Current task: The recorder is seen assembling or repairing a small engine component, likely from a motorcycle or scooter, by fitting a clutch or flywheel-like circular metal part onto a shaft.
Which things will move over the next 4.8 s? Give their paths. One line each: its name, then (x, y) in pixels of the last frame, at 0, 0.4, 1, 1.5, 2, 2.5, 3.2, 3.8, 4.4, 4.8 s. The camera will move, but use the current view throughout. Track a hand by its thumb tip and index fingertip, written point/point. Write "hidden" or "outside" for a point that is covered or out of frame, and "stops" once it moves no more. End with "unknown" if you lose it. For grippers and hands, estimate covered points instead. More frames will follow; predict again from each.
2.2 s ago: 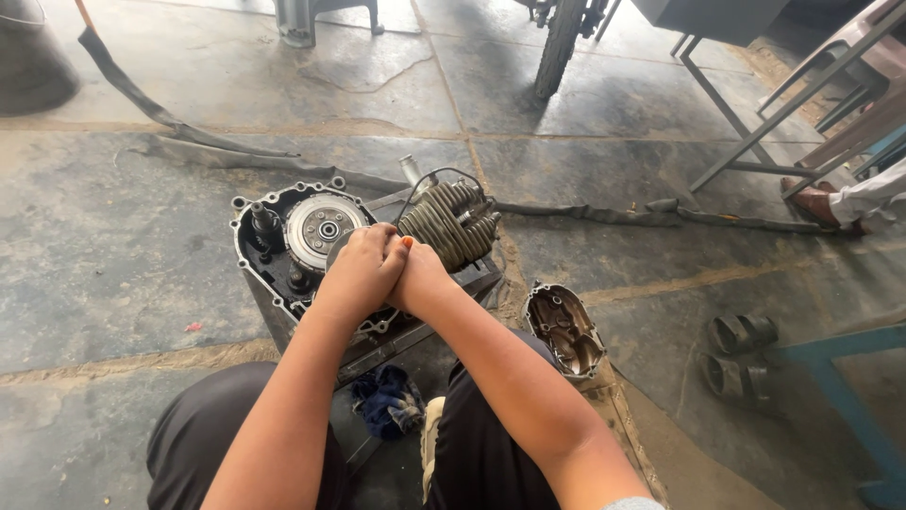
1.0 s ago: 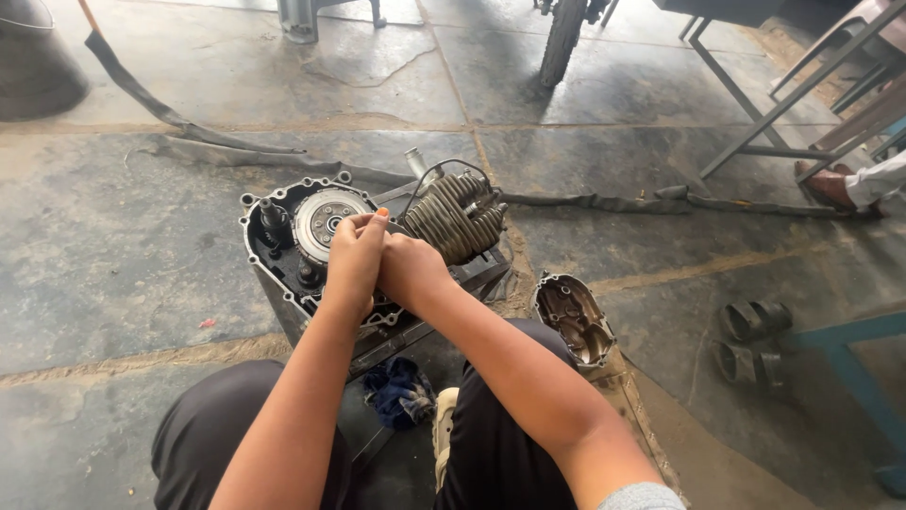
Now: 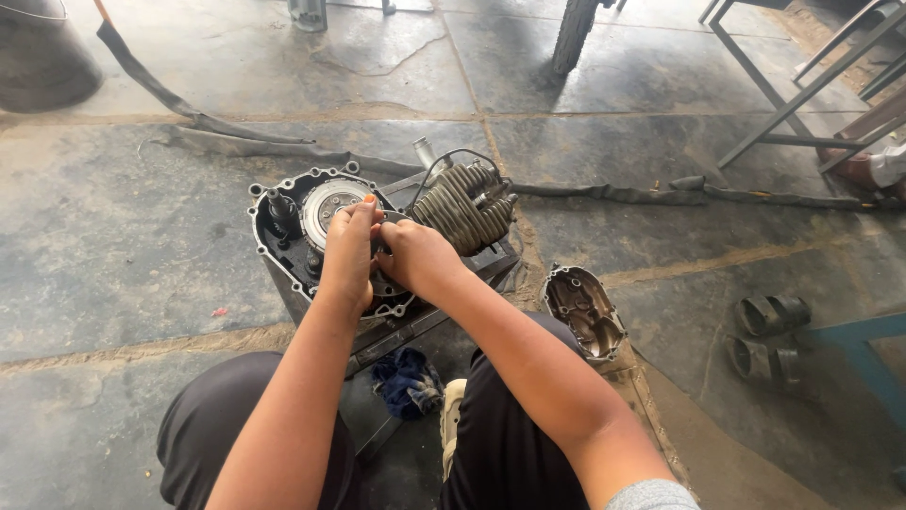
left hand: (367, 202)/(374, 206) (369, 203)/(374, 208) (373, 203)/(375, 204) (377, 205)/(375, 202) (362, 198)/(358, 195) (361, 197)/(356, 194) (360, 200)/(352, 196) (361, 201)/(353, 197) (358, 199)/(355, 196) (380, 214)/(371, 216)
right hand: (379, 259)/(385, 240) (393, 262)/(375, 249) (386, 265)/(376, 244) (396, 263)/(374, 249) (386, 265)/(387, 248) (397, 262)/(376, 251) (392, 260)/(390, 242) (380, 258)/(405, 251) (397, 265)/(398, 242) (382, 258)/(401, 248)

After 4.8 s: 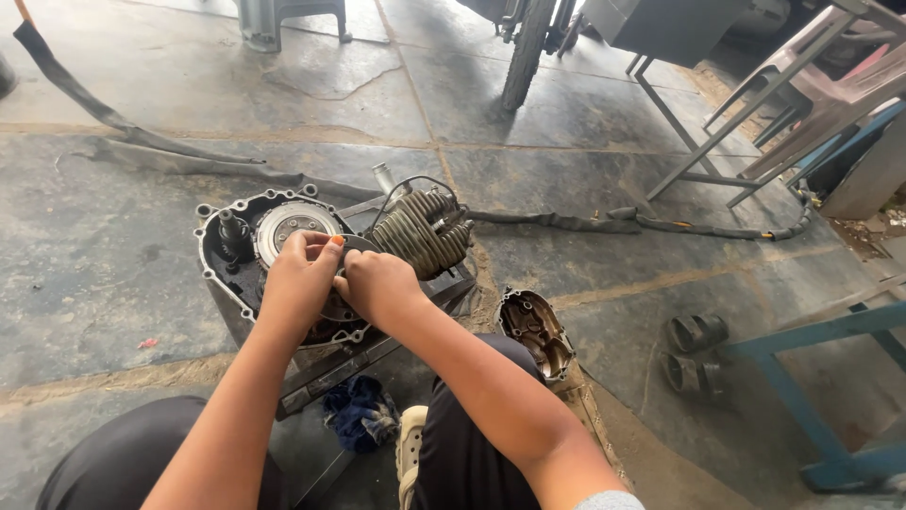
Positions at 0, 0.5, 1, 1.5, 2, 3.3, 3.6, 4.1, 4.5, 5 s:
left hand: (336, 239)/(326, 240) (348, 244)/(333, 240) (375, 260)/(360, 239) (376, 261)/(364, 242) (376, 262)/(364, 243) (383, 280)/(373, 249) stops
right hand: (337, 283)/(356, 273) (341, 284)/(351, 268) (357, 282)/(354, 272) (364, 282)/(356, 266) (355, 285)/(356, 258) (361, 292)/(354, 266) stops

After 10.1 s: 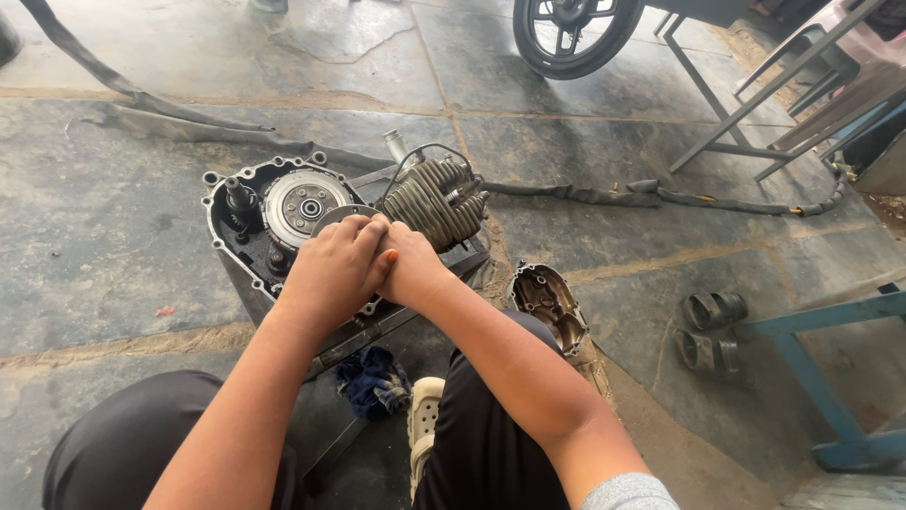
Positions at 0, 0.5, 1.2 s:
left hand: (392, 253)/(379, 217) (391, 255)/(380, 217) (374, 244)/(339, 215)
right hand: (368, 266)/(365, 239) (367, 264)/(367, 239) (356, 262)/(343, 230)

